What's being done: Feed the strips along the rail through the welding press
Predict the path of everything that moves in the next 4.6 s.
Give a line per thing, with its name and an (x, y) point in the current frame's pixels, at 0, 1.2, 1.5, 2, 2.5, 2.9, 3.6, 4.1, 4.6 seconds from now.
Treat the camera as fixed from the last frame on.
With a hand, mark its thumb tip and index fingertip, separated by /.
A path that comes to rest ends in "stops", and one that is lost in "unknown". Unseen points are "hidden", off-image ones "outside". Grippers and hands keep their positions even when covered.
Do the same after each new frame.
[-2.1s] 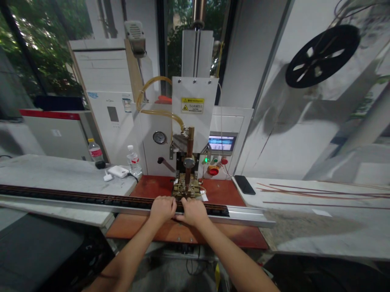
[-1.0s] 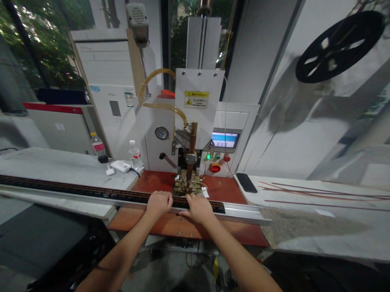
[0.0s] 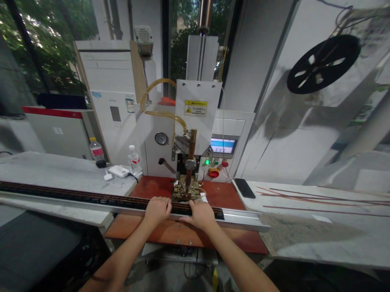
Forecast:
long aluminium rail with dark strips: (128, 204) (120, 203) (121, 203) (118, 203) (114, 204) (109, 206) (117, 204) (118, 204) (121, 204)

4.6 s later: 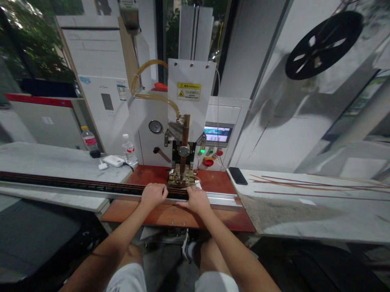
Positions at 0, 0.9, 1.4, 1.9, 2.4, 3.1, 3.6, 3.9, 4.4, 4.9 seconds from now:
left hand: (167, 188)/(164, 192) (165, 188)/(163, 191) (159, 187)/(158, 190) (158, 187)/(158, 189) (152, 188)/(149, 191) (152, 184)/(148, 190) (154, 180)/(148, 186) (154, 179)/(148, 185) (155, 179)/(150, 185) (157, 198)/(155, 181)
right hand: (178, 202)/(188, 193) (176, 201)/(187, 193) (171, 201)/(182, 192) (177, 202)/(185, 187) (193, 206)/(203, 195) (193, 202)/(202, 195) (193, 197)/(205, 197) (193, 195)/(205, 196) stops

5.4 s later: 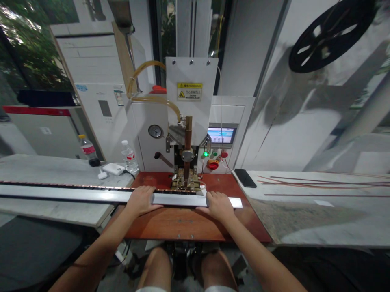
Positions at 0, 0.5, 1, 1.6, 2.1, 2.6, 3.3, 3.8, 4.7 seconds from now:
long aluminium rail with dark strips: (116, 195) (114, 195) (111, 195) (111, 194) (113, 192) (111, 192) (109, 192) (105, 192) (108, 193)
left hand: (161, 206)/(156, 191) (158, 206)/(152, 191) (154, 205)/(150, 191) (153, 203)/(149, 193) stops
right hand: (198, 208)/(208, 198) (193, 207)/(205, 198) (190, 206)/(202, 198) (190, 204)/(202, 198) (190, 202)/(202, 197) (189, 202)/(201, 197) (195, 186)/(203, 187) (197, 179)/(204, 181) (208, 178)/(210, 180)

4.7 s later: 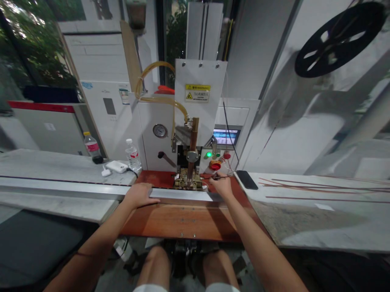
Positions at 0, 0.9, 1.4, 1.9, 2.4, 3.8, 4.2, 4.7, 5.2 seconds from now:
thin dark flexible strip: (230, 167) (223, 168) (216, 172) (223, 173) (229, 167) (221, 162) (224, 162) (218, 164) (221, 165)
left hand: (159, 200)/(153, 190) (184, 192)/(182, 187) (191, 187)/(193, 188) (192, 188)/(193, 188) (166, 176)/(167, 180) (160, 185)/(156, 190) stops
right hand: (211, 178)/(213, 180) (196, 188)/(200, 187) (193, 190)/(193, 190) (195, 188)/(194, 192) (204, 182)/(203, 187) (199, 185)/(201, 185) stops

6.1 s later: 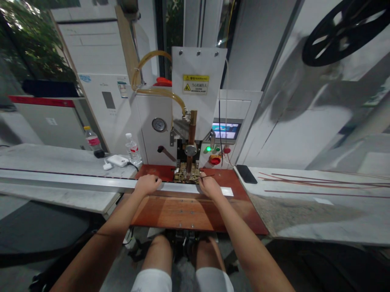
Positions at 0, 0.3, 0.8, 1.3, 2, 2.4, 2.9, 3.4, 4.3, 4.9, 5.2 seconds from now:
thin dark flexible strip: (221, 158) (214, 159) (216, 159) (218, 157) (217, 158) (217, 158) (215, 158) (213, 159) (209, 163) stops

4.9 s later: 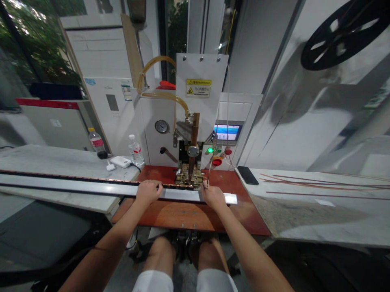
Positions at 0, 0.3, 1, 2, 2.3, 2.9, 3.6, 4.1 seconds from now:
long aluminium rail with dark strips: (113, 189) (115, 189) (118, 189) (121, 188) (122, 188) (122, 187) (123, 185) (125, 184)
left hand: (161, 184)/(161, 185) (163, 184)/(163, 185) (166, 184)/(165, 186) (169, 184)/(167, 188) (170, 184)/(168, 187) (170, 183)/(167, 187) stops
right hand: (202, 186)/(204, 185) (204, 186)/(206, 184) (206, 186)/(208, 182) (209, 185)/(212, 185) (210, 185)/(213, 185) (209, 183)/(212, 183) (209, 181)/(210, 182) (209, 180)/(211, 181)

